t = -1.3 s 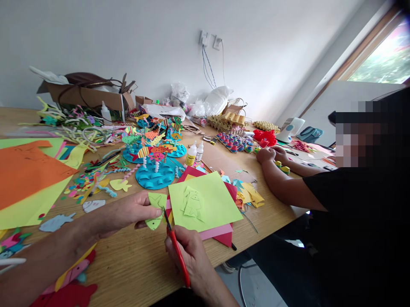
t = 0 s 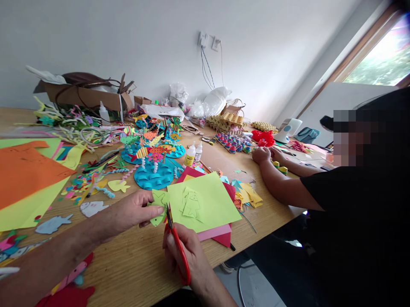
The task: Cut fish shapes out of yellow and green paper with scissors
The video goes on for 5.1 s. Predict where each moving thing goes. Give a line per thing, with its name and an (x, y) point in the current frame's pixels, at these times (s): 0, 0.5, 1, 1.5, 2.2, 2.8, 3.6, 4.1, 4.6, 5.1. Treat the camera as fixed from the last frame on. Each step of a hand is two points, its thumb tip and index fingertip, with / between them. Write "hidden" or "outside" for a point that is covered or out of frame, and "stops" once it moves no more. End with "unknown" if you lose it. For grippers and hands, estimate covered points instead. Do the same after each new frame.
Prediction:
left hand: (167, 209)/(153, 214) (167, 211)/(154, 216) (166, 213)/(160, 217) (166, 214)/(159, 217) (171, 212)/(166, 216) (167, 216)/(159, 218) (166, 214)/(161, 218) (169, 212)/(163, 216) (172, 211)/(163, 216) (171, 211)/(160, 217)
right hand: (166, 231)/(172, 251) (166, 232)/(173, 252) (164, 238)/(172, 253) (165, 239)/(176, 253) (166, 231)/(171, 250) (162, 237)/(174, 253) (166, 239)/(176, 252) (165, 232)/(171, 252) (170, 233)/(168, 252) (171, 232)/(166, 251)

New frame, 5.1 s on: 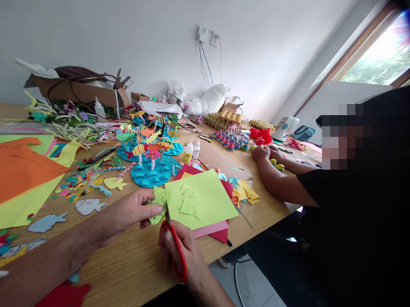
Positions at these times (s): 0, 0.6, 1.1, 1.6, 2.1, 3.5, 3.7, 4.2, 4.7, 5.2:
red-handled scissors: (174, 238) (175, 238) (177, 239) (177, 239) (175, 243) (176, 241) (175, 241) (173, 242) (168, 229) (148, 203)
green paper fish: (159, 205) (160, 205) (162, 206) (161, 206) (157, 207) (158, 203) (157, 204) (156, 203) (149, 192) (128, 167)
left hand: (168, 208)/(157, 214) (173, 209)/(169, 214) (173, 209)/(170, 213) (171, 209)/(167, 214) (165, 210)/(161, 216) (165, 208)/(164, 212) (164, 209)/(161, 214) (163, 210)/(158, 215) (155, 195)/(152, 200) (135, 169)/(130, 175)
right hand: (167, 229)/(163, 248) (168, 228)/(163, 246) (172, 228)/(164, 249) (168, 228)/(165, 249) (165, 233)/(168, 253) (162, 233)/(174, 249) (161, 234)/(173, 250) (159, 235)/(176, 249) (155, 223)/(167, 239) (139, 199)/(147, 212)

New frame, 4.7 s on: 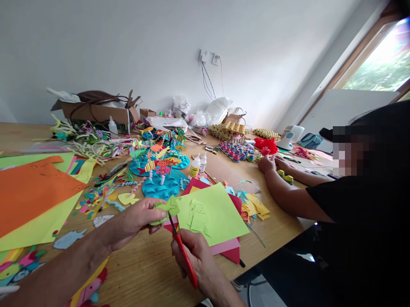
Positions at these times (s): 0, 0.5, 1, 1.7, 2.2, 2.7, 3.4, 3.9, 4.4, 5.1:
red-handled scissors: (182, 248) (163, 221) (158, 215) (163, 206) (160, 203) stops
green paper fish: (164, 211) (145, 187) (140, 181) (143, 177) (141, 173) (145, 174) (146, 175) (147, 177) stops
left hand: (170, 215)/(166, 219) (152, 189)/(147, 195) (147, 182)/(141, 187) (147, 176)/(145, 185) (147, 171)/(151, 176) (150, 171)/(152, 177) (151, 173)/(157, 178) (152, 175)/(160, 178) (151, 173)/(148, 185) (154, 173)/(153, 184)
right hand: (170, 241)/(181, 259) (154, 217)/(162, 230) (147, 209)/(151, 224) (153, 204)/(159, 214) (152, 200)/(161, 210) (148, 193)/(153, 208) (149, 192)/(154, 206) (154, 197)/(161, 207) (153, 199)/(157, 208) (151, 193)/(160, 208)

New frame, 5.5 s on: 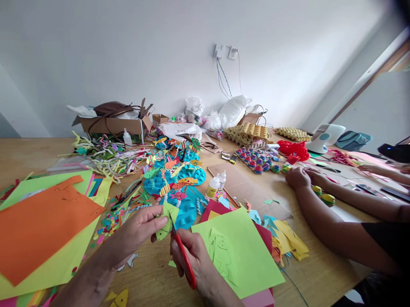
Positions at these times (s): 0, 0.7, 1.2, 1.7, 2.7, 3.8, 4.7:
green paper fish: (167, 221) (167, 221) (167, 224) (168, 225) (170, 226) (172, 225) (174, 225)
left hand: (171, 218)/(169, 229) (168, 215)/(164, 228) (170, 218)/(166, 228) (170, 217)/(169, 227) (173, 218)/(173, 224) (176, 217)/(175, 222) (176, 216)/(171, 225)
right hand: (167, 239)/(178, 258) (169, 240)/(179, 258) (171, 238)/(173, 256) (171, 237)/(177, 258) (174, 237)/(166, 257) stops

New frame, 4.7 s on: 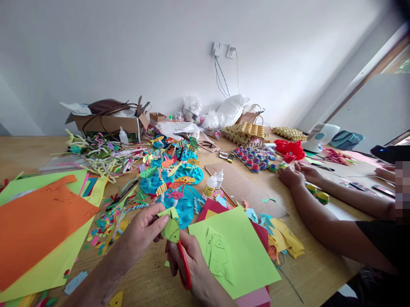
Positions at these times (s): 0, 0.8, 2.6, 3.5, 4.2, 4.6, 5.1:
red-handled scissors: (183, 257) (183, 257) hidden (179, 258) (175, 262) (180, 284) (197, 237)
green paper fish: (170, 225) (171, 225) (171, 231) (163, 239) (153, 249) (150, 273) (152, 260)
left hand: (172, 216)/(166, 226) (172, 218)/(167, 228) (171, 216)/(164, 231) (168, 220)/(159, 236) (159, 228)/(148, 241) (158, 249)/(141, 253) (160, 240)/(157, 244)

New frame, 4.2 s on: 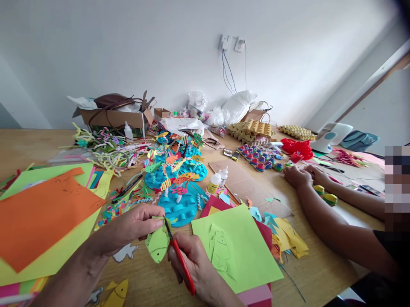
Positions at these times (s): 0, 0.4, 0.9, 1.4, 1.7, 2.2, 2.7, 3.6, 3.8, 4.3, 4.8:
red-handled scissors: (179, 255) (184, 276) (202, 232) (186, 210) (181, 214) (197, 194) (183, 195) (167, 235) stops
green paper fish: (158, 241) (155, 264) (157, 252) (160, 244) (159, 242) (160, 198) (149, 190) (136, 189) (139, 191) (141, 192) (142, 192)
left hand: (164, 222)/(153, 233) (162, 242)/(146, 245) (165, 233)/(161, 237) (166, 231)/(177, 206) (164, 230)/(170, 216) (162, 199)/(164, 200) (152, 192)/(150, 206) (149, 193)/(151, 206) (152, 194)/(154, 208) stops
right hand: (168, 248)/(179, 266) (170, 272)/(185, 292) (181, 243)/(191, 240) (173, 225)/(176, 218) (171, 226)/(173, 219) (176, 191)/(184, 190) (162, 199)/(171, 192) (156, 229)/(167, 242) (156, 229)/(166, 244) (157, 227)/(169, 242) (160, 229)/(172, 242)

